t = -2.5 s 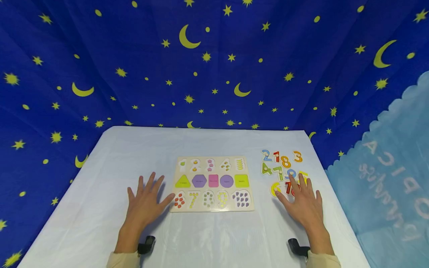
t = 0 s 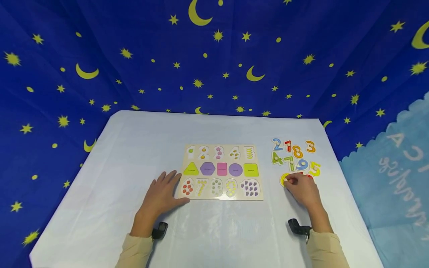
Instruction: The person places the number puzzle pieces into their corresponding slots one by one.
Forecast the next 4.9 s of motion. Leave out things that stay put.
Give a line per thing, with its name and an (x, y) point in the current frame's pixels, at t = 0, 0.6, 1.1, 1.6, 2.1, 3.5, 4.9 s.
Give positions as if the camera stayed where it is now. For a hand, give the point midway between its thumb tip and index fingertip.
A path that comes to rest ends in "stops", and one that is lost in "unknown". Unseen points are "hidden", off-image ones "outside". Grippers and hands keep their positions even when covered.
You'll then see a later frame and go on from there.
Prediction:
yellow number 6 puzzle piece: (285, 179) (283, 179) (280, 180) (276, 180) (275, 180) (267, 180) (255, 180)
right hand: (286, 182) (283, 180) (280, 182) (277, 182) (275, 182) (267, 182) (254, 182)

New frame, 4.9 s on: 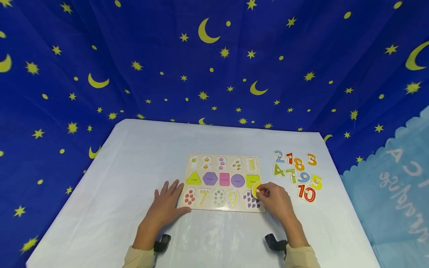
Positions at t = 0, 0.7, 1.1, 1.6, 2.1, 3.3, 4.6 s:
yellow number 6 puzzle piece: (257, 190) (250, 191) (245, 192) (240, 191) (235, 192) (223, 192) (203, 193)
right hand: (257, 192) (249, 193) (243, 193) (240, 194) (234, 195) (222, 194) (202, 195)

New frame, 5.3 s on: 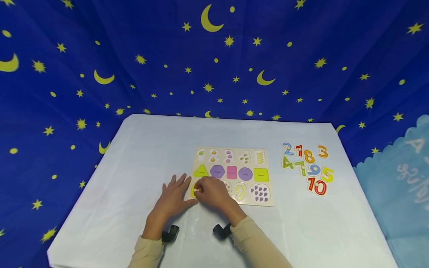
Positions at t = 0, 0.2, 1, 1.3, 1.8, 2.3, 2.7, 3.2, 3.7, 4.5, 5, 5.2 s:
right hand: (194, 191) (195, 190) (197, 190) (206, 187) (222, 183) (234, 183) (242, 181) (252, 180) (259, 180) (273, 171) (282, 165) (286, 163)

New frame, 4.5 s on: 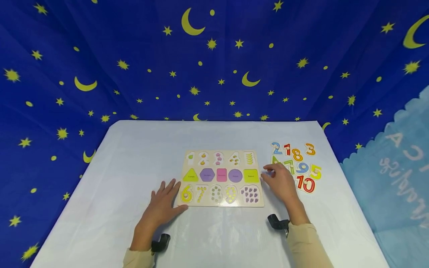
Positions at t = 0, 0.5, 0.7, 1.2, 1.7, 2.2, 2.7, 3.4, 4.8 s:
green number 4 puzzle piece: (276, 161) (276, 161) (276, 161) (275, 161) (276, 161) (275, 161) (270, 160) (263, 159) (251, 158)
right hand: (262, 172) (271, 164) (274, 162) (275, 163) (276, 163) (275, 163) (270, 161) (263, 161) (251, 159)

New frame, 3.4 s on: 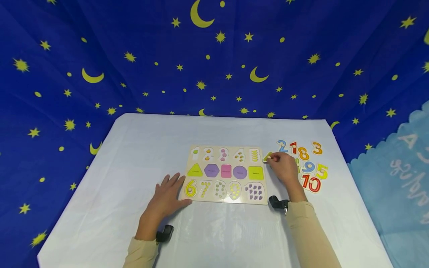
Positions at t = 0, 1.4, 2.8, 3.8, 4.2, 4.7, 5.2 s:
green number 4 puzzle piece: (269, 157) (257, 155) (241, 154) stops
right hand: (268, 159) (257, 156) (243, 156) (239, 155) (245, 154) (255, 152) (266, 151)

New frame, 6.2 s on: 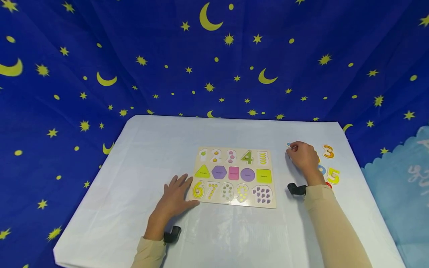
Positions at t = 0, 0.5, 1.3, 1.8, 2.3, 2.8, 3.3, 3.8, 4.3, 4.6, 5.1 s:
blue number 2 puzzle piece: (291, 147) (291, 148) (291, 148) (291, 149) (291, 150) (287, 150) (283, 150) (281, 150) (280, 150) (279, 150) (274, 151)
right hand: (290, 149) (293, 149) (293, 149) (292, 150) (292, 150) (290, 149) (285, 149) (283, 150) (283, 149) (281, 149) (276, 150)

